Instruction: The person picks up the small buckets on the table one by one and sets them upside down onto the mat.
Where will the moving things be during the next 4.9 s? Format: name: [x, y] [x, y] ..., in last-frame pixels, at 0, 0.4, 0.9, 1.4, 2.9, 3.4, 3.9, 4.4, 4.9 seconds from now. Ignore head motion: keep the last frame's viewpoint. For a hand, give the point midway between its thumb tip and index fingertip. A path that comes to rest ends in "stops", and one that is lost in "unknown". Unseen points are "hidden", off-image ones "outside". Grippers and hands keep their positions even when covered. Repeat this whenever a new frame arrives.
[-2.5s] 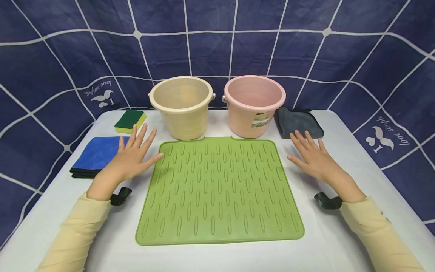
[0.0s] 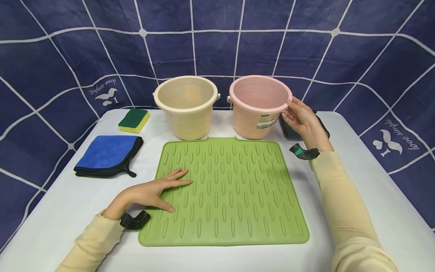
pink plastic bucket: [259, 107] [259, 107] [259, 106] [260, 107] [264, 107] [273, 125] [272, 133] [268, 140] [262, 145]
right hand: [288, 97] [288, 97] [288, 99] [290, 97] [301, 97] [314, 113] [312, 121] [307, 126] [302, 132]

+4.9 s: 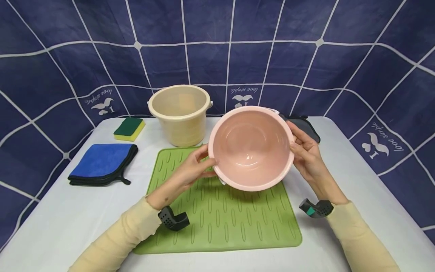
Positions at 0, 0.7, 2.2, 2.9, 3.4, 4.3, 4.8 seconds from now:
pink plastic bucket: [251, 148] [243, 130] [257, 124] [255, 134] [253, 139] stops
left hand: [216, 152] [207, 141] [214, 143] [209, 142] [216, 146] [217, 148] [220, 144]
right hand: [288, 134] [300, 124] [289, 154] [289, 155] [282, 160] [278, 152] [273, 154]

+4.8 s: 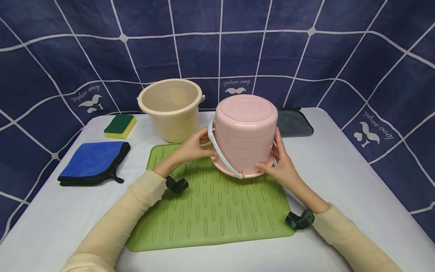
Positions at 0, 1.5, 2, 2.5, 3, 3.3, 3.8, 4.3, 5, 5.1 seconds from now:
cream plastic bucket: [172, 110] [172, 110] [172, 110] [172, 110] [172, 110] [171, 110] [161, 109] [161, 115] [162, 121] [161, 123]
left hand: [213, 139] [217, 131] [211, 130] [205, 130] [131, 88] [138, 99] [125, 112] [128, 125] [121, 126] [115, 124]
right hand: [266, 148] [262, 159] [263, 162] [262, 165] [284, 156] [251, 164] [210, 157] [185, 137] [186, 141] [185, 142]

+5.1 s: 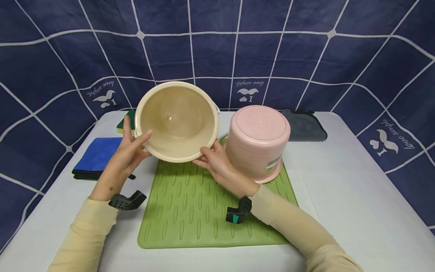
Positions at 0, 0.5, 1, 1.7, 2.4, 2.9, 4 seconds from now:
cream plastic bucket: [177, 122] [175, 138] [171, 141] [175, 142] [177, 144] [174, 155] hidden
left hand: [131, 122] [134, 138] [131, 148] [129, 160] [132, 140] [138, 155] unknown
right hand: [199, 142] [205, 154] [212, 152] [215, 147] [215, 147] [207, 158] unknown

